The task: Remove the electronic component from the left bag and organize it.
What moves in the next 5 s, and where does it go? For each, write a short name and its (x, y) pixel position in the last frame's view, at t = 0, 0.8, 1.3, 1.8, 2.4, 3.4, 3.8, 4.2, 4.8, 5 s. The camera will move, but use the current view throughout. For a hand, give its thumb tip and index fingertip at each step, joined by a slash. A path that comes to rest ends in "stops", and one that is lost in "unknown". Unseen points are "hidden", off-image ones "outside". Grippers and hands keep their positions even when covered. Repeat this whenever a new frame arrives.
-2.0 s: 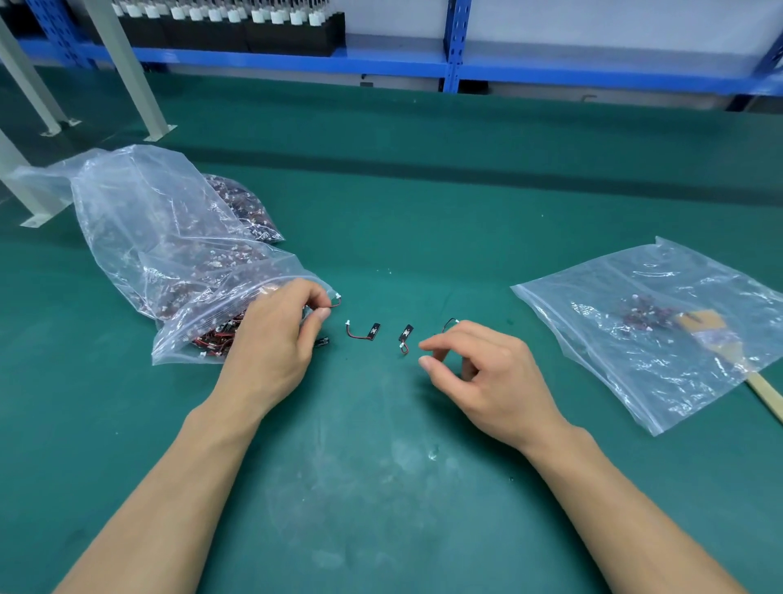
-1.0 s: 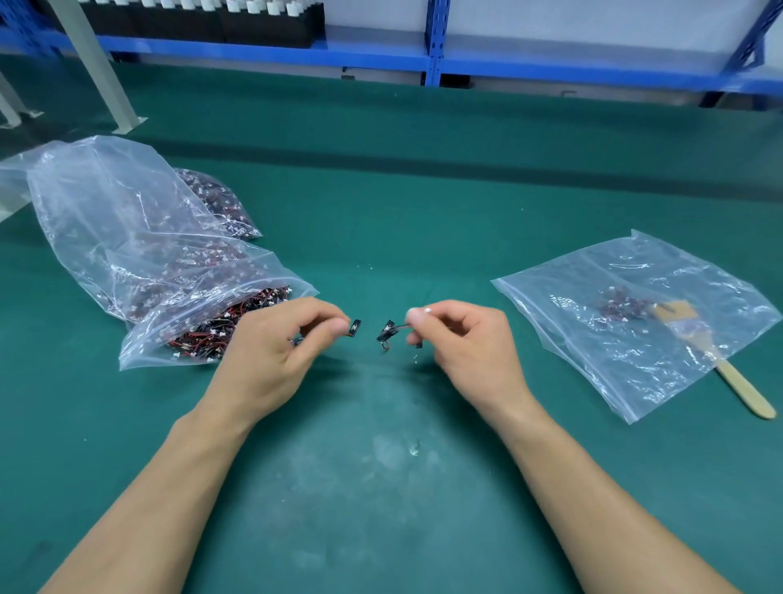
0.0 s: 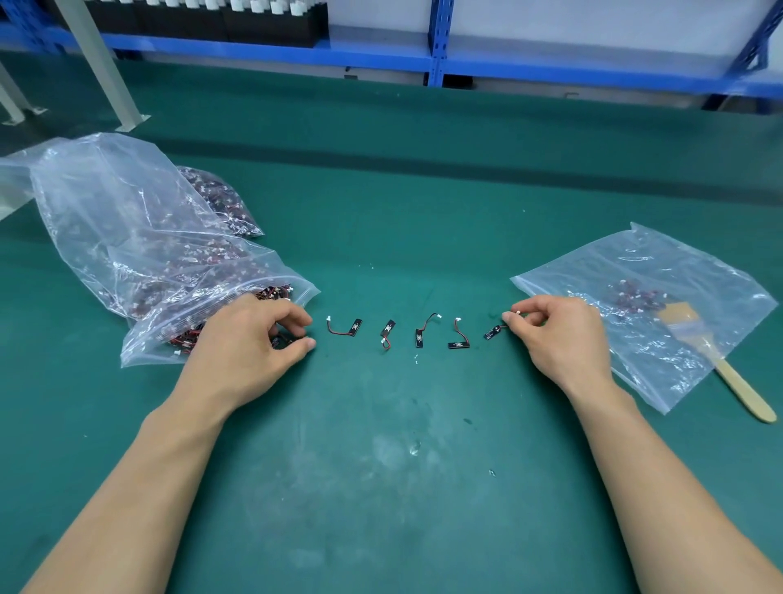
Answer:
small black circuit board with wire: hidden hidden hidden hidden hidden (346, 331) (375, 374) stops
left hand: (310, 344)/(310, 326) (339, 360)/(343, 341) (330, 344)/(327, 332) (270, 287)/(284, 282) (237, 262)/(279, 278) (237, 258)/(282, 278) (246, 262)/(284, 281) (245, 264)/(284, 283) (225, 255)/(277, 283) (221, 254)/(274, 281)
right hand: (508, 313)/(510, 315) (509, 307)/(507, 317) (511, 306)/(510, 319) (354, 362)/(354, 362) (269, 365)/(258, 368) (362, 330)/(360, 335) (401, 365)/(401, 372) (405, 363)/(401, 364) (269, 365)/(277, 368) (239, 365)/(262, 348)

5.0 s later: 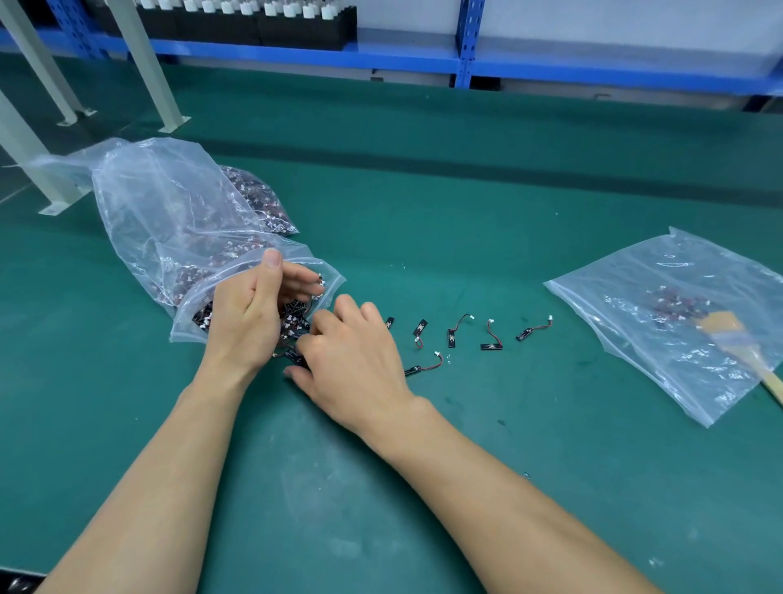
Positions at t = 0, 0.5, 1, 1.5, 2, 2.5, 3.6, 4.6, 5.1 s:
small black circuit board with wire: hidden hidden hidden (407, 343) (461, 369) stops
left hand: (266, 250)/(313, 278) (273, 251)/(315, 279) (294, 260)/(318, 285) (309, 268)/(328, 290) (320, 281)/(333, 301) (313, 315)/(342, 306) (287, 333)/(326, 314) (302, 329)/(317, 313) (305, 311)/(318, 303)
right hand: (279, 358)/(300, 342) (289, 353)/(302, 356) (308, 343)/(320, 358) (419, 341)/(421, 351) (470, 365)/(474, 376) (481, 355)/(485, 368) (487, 354)/(489, 367) (485, 353)/(486, 367) (488, 348)/(490, 363)

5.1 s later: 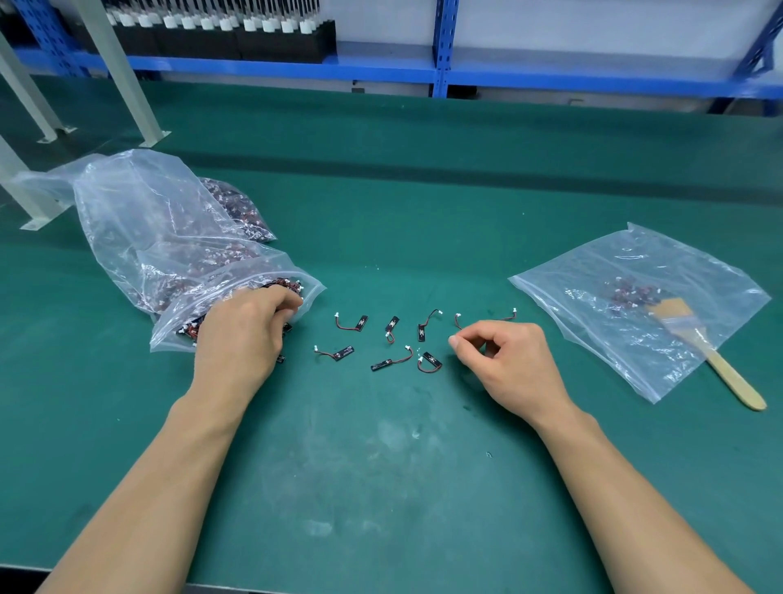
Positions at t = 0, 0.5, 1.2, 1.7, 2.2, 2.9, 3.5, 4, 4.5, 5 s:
small black circuit board with wire: hidden hidden (315, 299) (340, 303) (350, 296) (415, 274) (465, 357) stops
small black circuit board with wire: hidden hidden (311, 337) (328, 346) (338, 335) (358, 317) (360, 309) (396, 341) (411, 355) (498, 334)
left hand: (281, 312)/(293, 304) (284, 287)/(289, 276) (306, 282)/(297, 261) (330, 288)/(319, 264) (320, 284)/(316, 264) (356, 321)/(353, 314) (357, 310)/(356, 307) (399, 345)/(390, 336) (418, 366)/(409, 353) (364, 316)/(358, 318)
right hand: (455, 340)/(456, 353) (454, 339)/(452, 351) (425, 333)/(423, 343) (336, 310)/(342, 302) (352, 301)/(352, 307) (418, 278)/(417, 282) (467, 352)/(474, 368) (434, 358)/(441, 348) (417, 362)/(417, 360) (501, 339)/(504, 335)

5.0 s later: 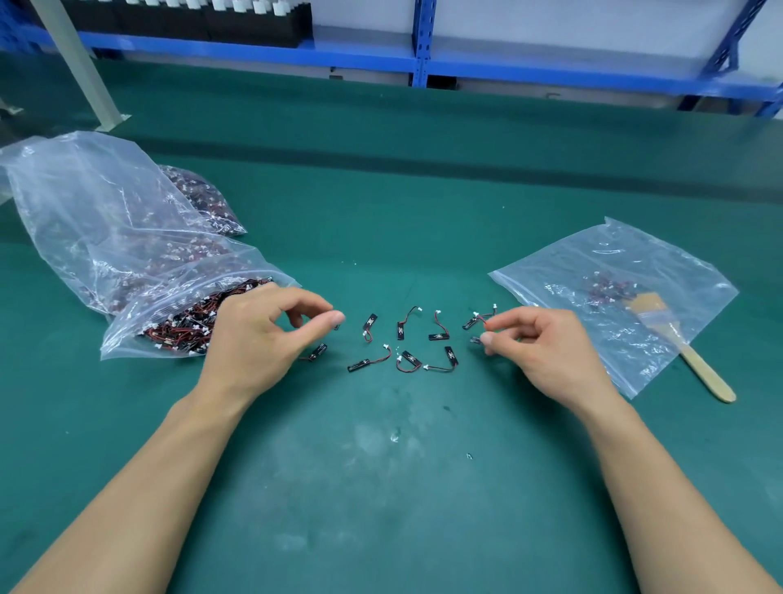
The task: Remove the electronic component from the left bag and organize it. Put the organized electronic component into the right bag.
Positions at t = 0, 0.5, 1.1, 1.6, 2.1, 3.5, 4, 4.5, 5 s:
small black circuit board with wire: (478, 331) (485, 351) stops
clear zip bag with a few components: (617, 300) (617, 300) (617, 300) (617, 300) (617, 300) (622, 286) (632, 290) (619, 293) (618, 294)
left hand: (339, 316)/(332, 317) (308, 299)/(303, 309) (290, 291)/(295, 295) (286, 291)/(293, 290) (289, 295)/(296, 290) (339, 326)/(339, 292) (467, 387)/(446, 301) (481, 359)/(451, 299) (426, 355)/(415, 328)
right hand: (481, 337)/(484, 333) (481, 360)/(489, 360) (523, 318)/(519, 332) (518, 319)/(516, 329) (540, 309)/(556, 299) (564, 312)/(562, 313) (555, 314)/(551, 317) (535, 319)/(530, 321) (535, 318)/(532, 322)

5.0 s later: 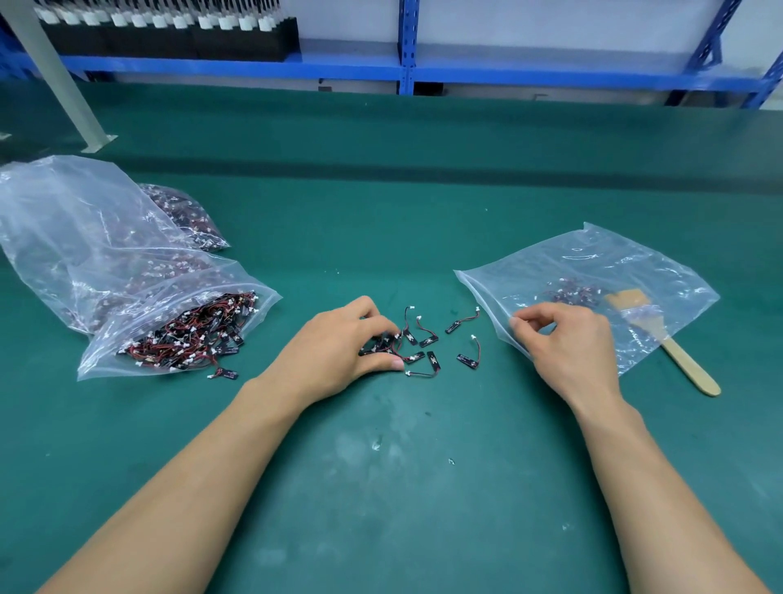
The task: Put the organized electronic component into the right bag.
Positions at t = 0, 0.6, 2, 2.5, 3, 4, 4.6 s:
small black circuit board with wire: (432, 364) (432, 364) hidden (434, 363) (439, 350) hidden hidden
clear zip bag with a few components: (586, 293) (586, 292) (568, 294) (564, 298) (563, 298) (572, 295) (573, 293)
left hand: (406, 361)/(397, 335) (386, 335)/(388, 332) (491, 312)/(486, 299) (431, 356)/(425, 306) (432, 348)/(429, 341) (484, 301)/(477, 300) (483, 295)/(499, 290)
right hand: (517, 319)/(513, 324) (527, 311)/(520, 314) (504, 299)/(500, 299) (506, 306)/(499, 308) (505, 308)/(498, 309) (504, 299)/(500, 298) (506, 295)/(503, 294)

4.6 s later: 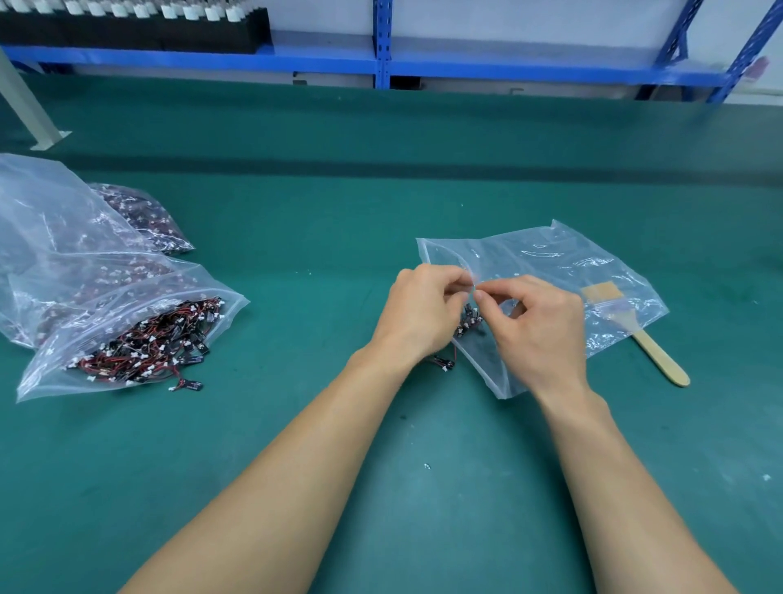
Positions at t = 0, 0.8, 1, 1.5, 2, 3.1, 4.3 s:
left hand: (458, 293)/(474, 288) (462, 367)/(442, 321) (435, 339)/(435, 327) (406, 312)/(411, 315) (476, 300)/(469, 304) (433, 343)/(428, 345) (466, 316)/(485, 308)
right hand: (481, 293)/(477, 292) (507, 286)/(500, 285) (507, 286)/(501, 286) (506, 287)/(499, 287) (492, 286)/(487, 286) (487, 291)/(483, 290) (485, 293)/(481, 290)

